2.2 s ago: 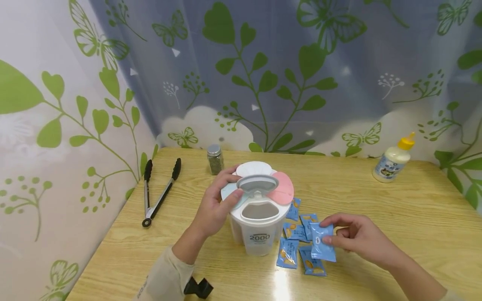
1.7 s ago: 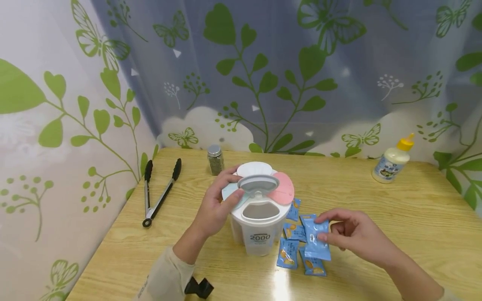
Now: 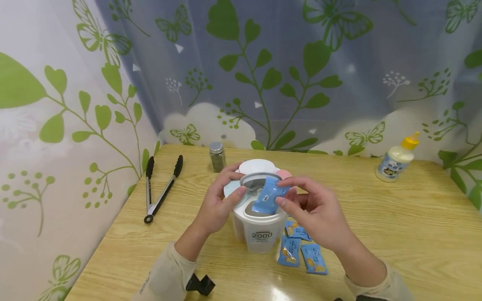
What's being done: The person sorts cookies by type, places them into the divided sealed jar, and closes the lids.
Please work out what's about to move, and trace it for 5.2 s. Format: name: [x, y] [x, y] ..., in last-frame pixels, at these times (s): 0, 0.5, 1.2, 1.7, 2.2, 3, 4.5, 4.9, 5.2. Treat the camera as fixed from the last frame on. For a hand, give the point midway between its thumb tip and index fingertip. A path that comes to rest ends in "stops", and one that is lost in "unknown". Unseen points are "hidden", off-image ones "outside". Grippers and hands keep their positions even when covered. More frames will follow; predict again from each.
blue cookie packet: [270, 196] [267, 207] hidden hidden hidden hidden hidden hidden hidden
blue cookie packet: [314, 259] [314, 259] [314, 259] [314, 259] [314, 259] [318, 258] [317, 246] [316, 244] [314, 234]
right hand: [279, 193] [282, 198] [296, 210] [297, 228] [305, 241] [308, 254] [309, 233] [309, 230] [310, 222]

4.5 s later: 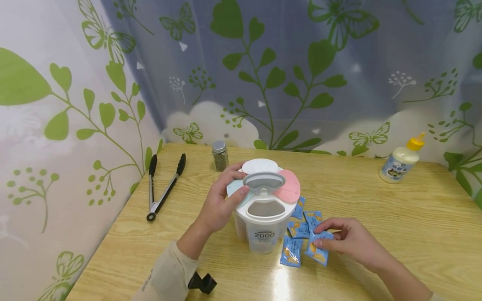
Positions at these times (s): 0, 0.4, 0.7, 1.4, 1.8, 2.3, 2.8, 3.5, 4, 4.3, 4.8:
blue cookie packet: [319, 247] [319, 244] [317, 234] [301, 213] [281, 196] [275, 192] hidden hidden hidden hidden hidden
right hand: [312, 233] [312, 231] [312, 223] [298, 198] [291, 187] [282, 191] [280, 201] [304, 210] [297, 226] [296, 227] [289, 240]

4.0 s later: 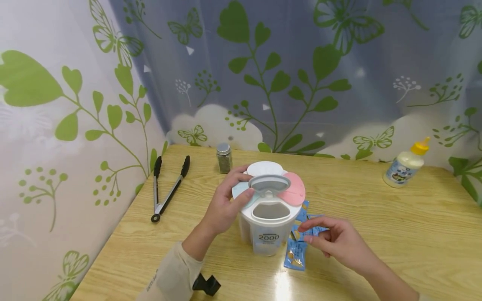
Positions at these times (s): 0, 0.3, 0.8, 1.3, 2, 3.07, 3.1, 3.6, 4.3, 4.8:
blue cookie packet: [296, 255] [296, 255] [296, 255] [298, 257] [302, 252] [309, 243] [309, 243] [314, 237] [307, 211] [288, 189]
right hand: [302, 229] [300, 230] [293, 243] [292, 250] [295, 242] [303, 230] [303, 229] [308, 224] [303, 199] [288, 184]

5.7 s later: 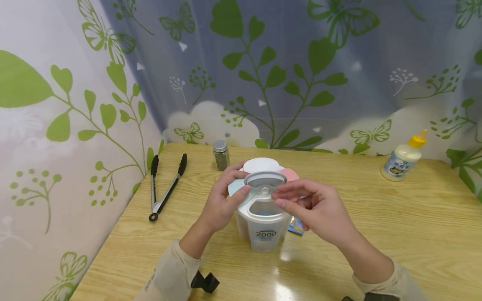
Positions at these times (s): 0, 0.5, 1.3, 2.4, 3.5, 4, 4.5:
blue cookie packet: [297, 225] [297, 225] [297, 225] [299, 222] [298, 224] [301, 219] [308, 213]
right hand: [277, 195] [294, 196] [309, 196] [297, 214] [294, 220] [296, 214] [304, 206]

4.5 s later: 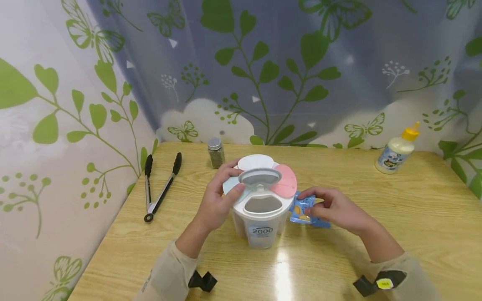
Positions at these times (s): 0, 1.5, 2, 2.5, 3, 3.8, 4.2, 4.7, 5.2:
blue cookie packet: [303, 210] [291, 191] [273, 191] [262, 204] hidden hidden hidden hidden hidden
right hand: [299, 202] [290, 185] [278, 189] [272, 197] [281, 194] [303, 179] [301, 179] [294, 185] [290, 191]

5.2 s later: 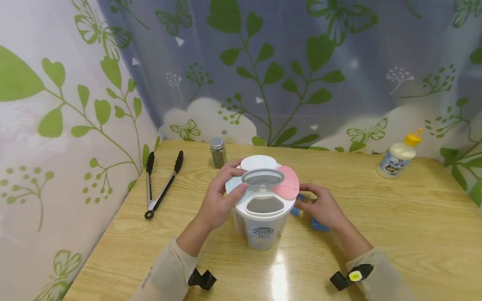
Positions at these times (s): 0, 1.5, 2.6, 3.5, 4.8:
blue cookie packet: [297, 206] [301, 203] [317, 182] [302, 187] hidden
right hand: [291, 192] [294, 194] [318, 172] [305, 184] [284, 200]

